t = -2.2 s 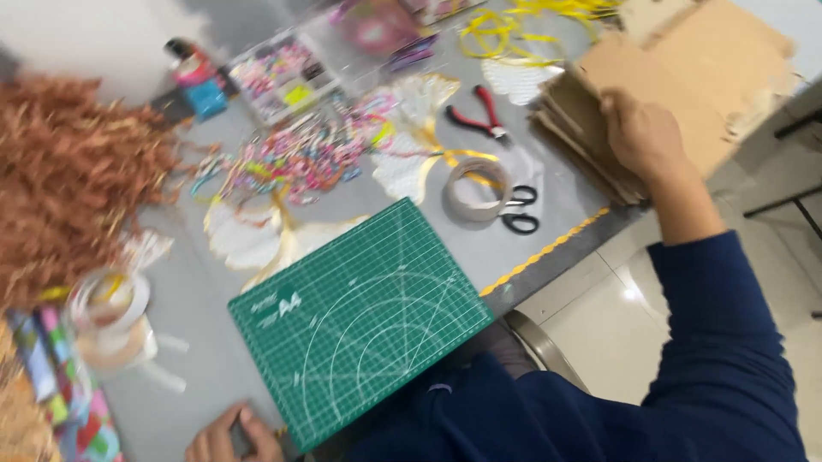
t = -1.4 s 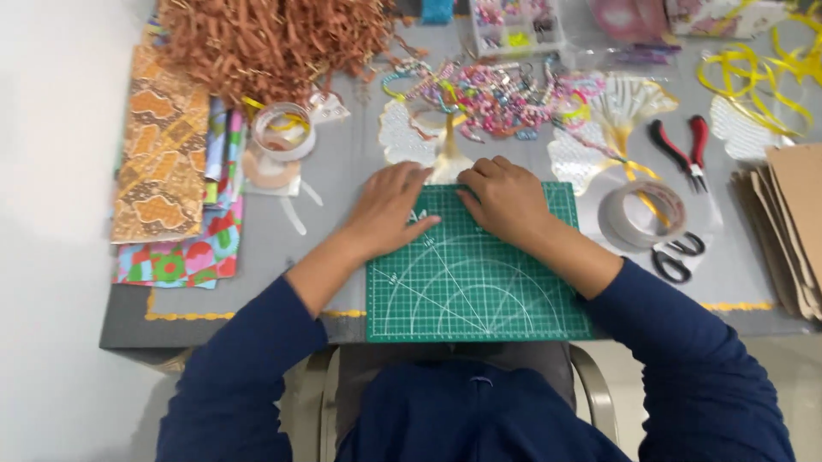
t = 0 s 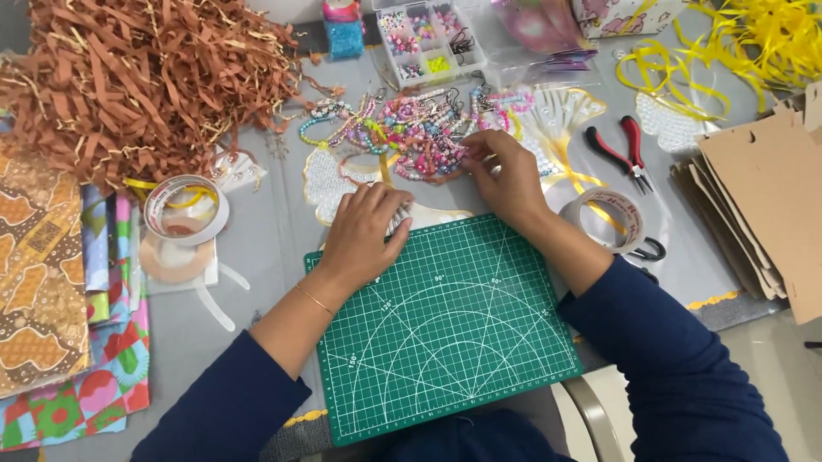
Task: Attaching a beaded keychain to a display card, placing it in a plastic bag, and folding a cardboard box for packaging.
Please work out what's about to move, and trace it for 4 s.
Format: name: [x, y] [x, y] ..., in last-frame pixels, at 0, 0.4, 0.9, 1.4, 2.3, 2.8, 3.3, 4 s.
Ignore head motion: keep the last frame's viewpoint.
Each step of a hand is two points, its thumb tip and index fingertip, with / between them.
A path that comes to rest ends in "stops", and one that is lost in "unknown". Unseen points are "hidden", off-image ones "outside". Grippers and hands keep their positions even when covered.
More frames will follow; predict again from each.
pink and blue beaded keychain: [460, 154] [471, 145] [418, 198] [410, 216] [428, 206] [428, 213] [423, 238] [427, 248]
left hand: [409, 223]/[410, 205] [404, 218]/[411, 198] [418, 217]/[418, 195] [399, 201]/[402, 188] [419, 219]/[414, 189] [404, 198]/[403, 202] [378, 182]/[382, 189] [400, 196]/[396, 204]
right hand: [465, 161]/[463, 144] [485, 136]/[484, 128] [439, 189]/[423, 180] [434, 211]/[404, 205] [424, 201]/[418, 188] [434, 198]/[419, 196] [423, 237]/[392, 241] [419, 221]/[428, 240]

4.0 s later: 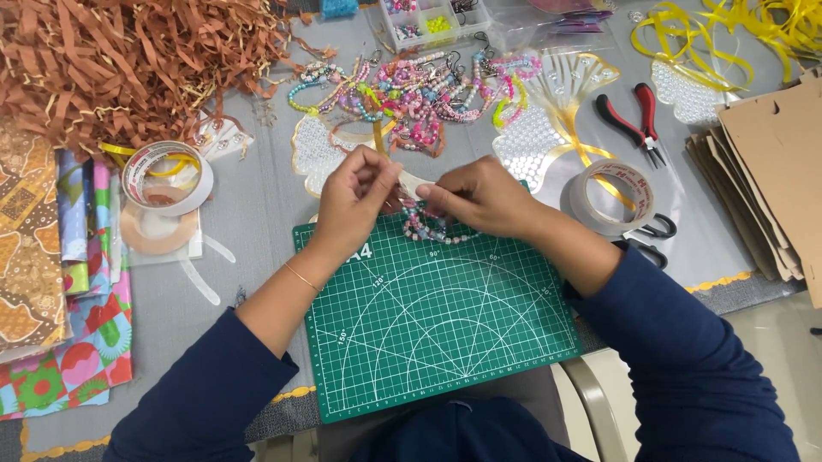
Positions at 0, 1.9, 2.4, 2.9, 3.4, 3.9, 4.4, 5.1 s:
pink and blue beaded keychain: [424, 223] [423, 231] [417, 222] [408, 216] [422, 221] [449, 262] [488, 217] [459, 196]
pink keychain display card: hidden outside [415, 155] [418, 164] [418, 160] [420, 178] [435, 206] [441, 219]
left hand: [395, 166]/[391, 175] [415, 192]/[410, 194] [393, 166]/[391, 168] [421, 183]/[415, 182] [427, 190]/[420, 190] [402, 176]/[383, 151] [411, 197]/[406, 174] [427, 200]/[426, 197]
right hand: [415, 193]/[426, 214] outside [437, 210]/[439, 213] [426, 213]/[425, 188] [428, 208]/[427, 190] [433, 242]/[429, 244] [451, 186]/[446, 179] [436, 200]/[437, 184]

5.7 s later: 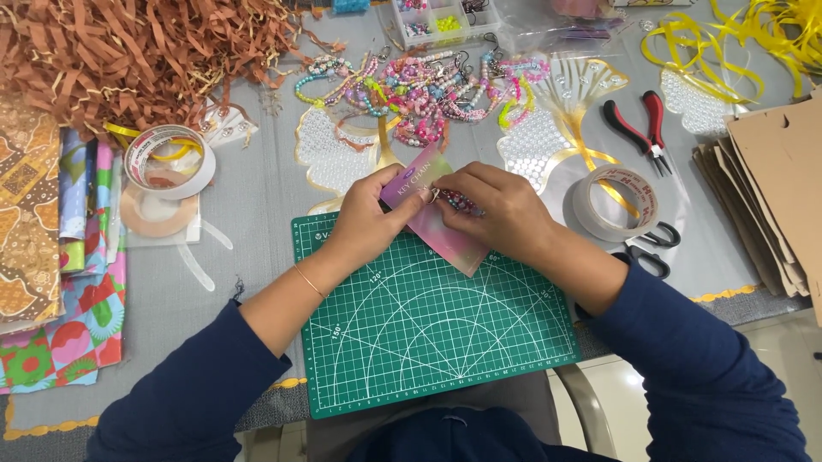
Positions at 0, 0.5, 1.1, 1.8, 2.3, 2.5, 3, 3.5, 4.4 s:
pink and blue beaded keychain: [456, 200] [460, 200] [464, 196] [454, 190] [407, 196] [400, 198] [391, 191] [383, 171] [379, 173]
pink keychain display card: [437, 214] [439, 215] [442, 209] [433, 187] [381, 179] [374, 174] [367, 175] [353, 155] [348, 160]
left hand: [429, 193]/[428, 192] [414, 181]/[421, 195] [415, 183]/[422, 196] [424, 188]/[420, 192] [359, 137]/[360, 130] [343, 136]/[346, 131] [347, 150]/[337, 129] [324, 139]/[303, 115] [360, 145]/[382, 139]
right hand: [440, 197]/[436, 185] [437, 198]/[439, 187] [444, 187]/[448, 179] [441, 195]/[444, 178] [424, 218]/[416, 197] [426, 233]/[413, 205] [425, 217]/[418, 191] [464, 157]/[456, 156] [469, 150]/[456, 151]

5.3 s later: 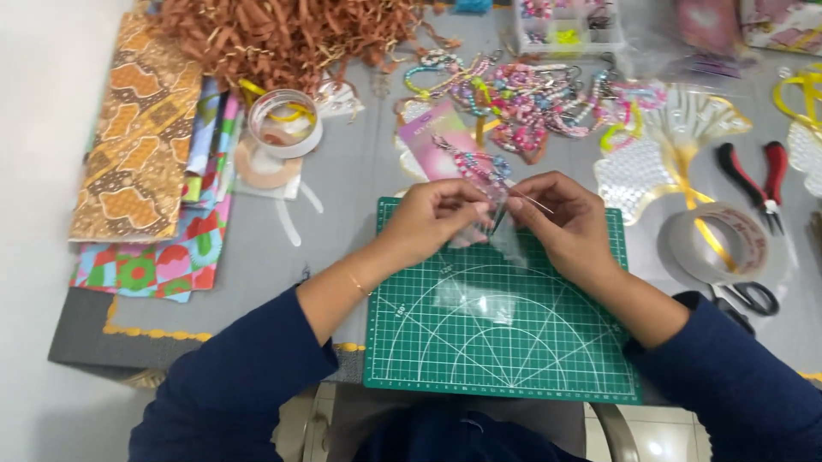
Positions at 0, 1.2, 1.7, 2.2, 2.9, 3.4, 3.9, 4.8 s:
pink and blue beaded keychain: [473, 163] [473, 163] [473, 163] [473, 163] [484, 208] [569, 162] [548, 172] [539, 149]
pink keychain display card: [450, 154] [450, 154] [450, 154] [447, 164] [472, 179] [558, 136] [581, 145] [590, 124]
clear plastic bag: [480, 259] [465, 271] [455, 258] [439, 293] [445, 297] [458, 273] [465, 268] [475, 266]
left hand: [487, 212]/[492, 199] [488, 222]/[498, 202] [487, 219]/[478, 222] [479, 288]/[468, 282] [474, 288]/[473, 281] [484, 253]/[483, 241] [486, 238]/[477, 233] [494, 237]/[488, 230]
right hand: [509, 203]/[515, 182] [518, 197]/[519, 182] [527, 187]/[526, 176] [444, 137]/[424, 121] [490, 179]/[490, 174] [592, 141]/[601, 121] [597, 139]/[594, 140] [609, 130]/[603, 131]

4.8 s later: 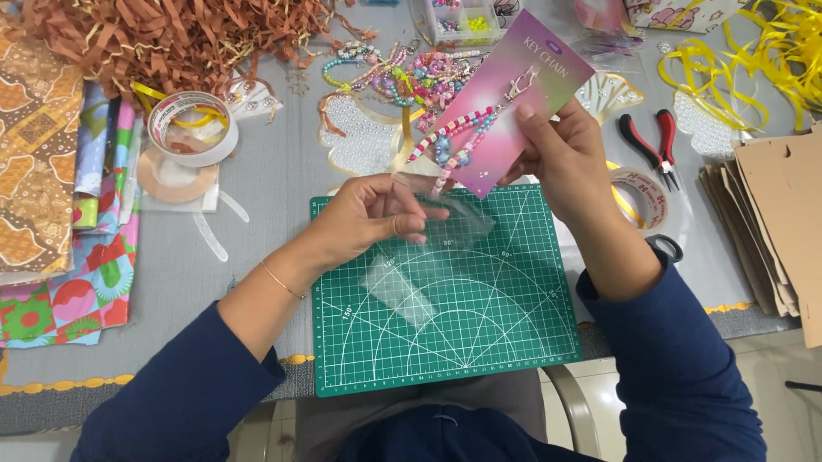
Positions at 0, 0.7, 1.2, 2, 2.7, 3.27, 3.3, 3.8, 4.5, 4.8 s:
pink and blue beaded keychain: [465, 133] [446, 143] [435, 165] [431, 167] [428, 186] [447, 146] [447, 146] [436, 151] [432, 163] [423, 175]
pink keychain display card: [509, 105] [475, 123] [446, 156] [448, 147] [441, 161] [474, 127] [474, 127] [467, 129] [462, 139] [450, 148]
clear plastic bag: [419, 257] [410, 278] [377, 265] [353, 213] [376, 258] [384, 236] [384, 236] [396, 243] [385, 238] [380, 247]
left hand: [433, 224]/[426, 218] [433, 242]/[430, 234] [424, 217]/[416, 215] [361, 152]/[368, 165] [403, 190]/[406, 223] [399, 189]/[394, 209] [401, 191]/[396, 210] [412, 197]/[406, 204] [396, 174]/[393, 192] [406, 179]/[404, 191]
right hand: [526, 110]/[521, 111] [494, 124]/[491, 123] [460, 154]/[457, 154] [461, 149]/[452, 152] [451, 161]/[444, 161] [490, 132]/[481, 133] [489, 134]/[481, 134] [483, 141]/[478, 136] [475, 144]/[470, 137] [464, 154]/[459, 150]

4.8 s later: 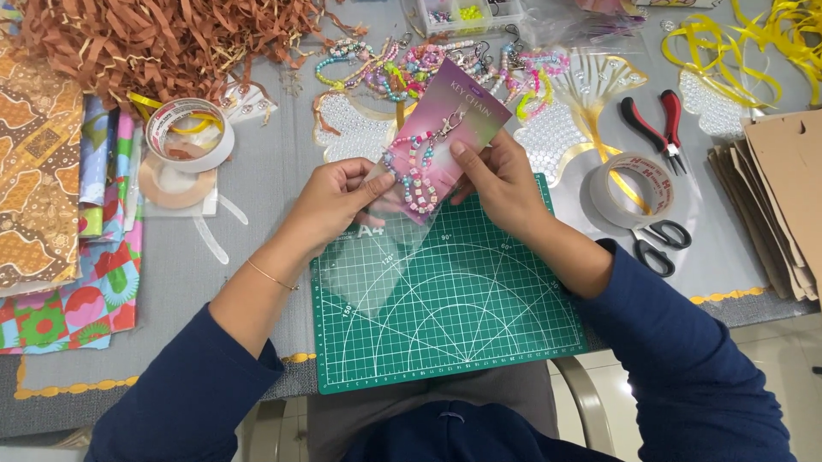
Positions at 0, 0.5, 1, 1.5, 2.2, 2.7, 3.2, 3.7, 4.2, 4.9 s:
pink and blue beaded keychain: [416, 169] [412, 191] [408, 191] [407, 182] [408, 209] [402, 222] [382, 240] [370, 260] [373, 250] [375, 263]
pink keychain display card: [439, 141] [427, 165] [417, 164] [419, 154] [411, 185] [406, 191] [387, 211] [376, 236] [379, 228] [380, 244]
clear plastic bag: [375, 244] [377, 254] [378, 250] [379, 241] [408, 237] [395, 240] [372, 240] [371, 241] [375, 235] [382, 235]
left hand: [398, 175]/[397, 186] [386, 176]/[394, 170] [386, 175]/[390, 153] [383, 172]/[379, 124] [375, 163]/[372, 160] [377, 159]/[372, 158] [374, 158]/[373, 159] [372, 154]/[371, 157] [365, 149]/[363, 152] [364, 152]/[360, 151]
right hand: [456, 146]/[451, 142] [440, 164]/[434, 164] [443, 157]/[465, 96] [427, 190]/[436, 176] [439, 163]/[442, 164] [450, 157]/[445, 141] [445, 167]/[428, 158] [435, 182]/[416, 185] [422, 190]/[422, 183] [432, 172]/[426, 170]

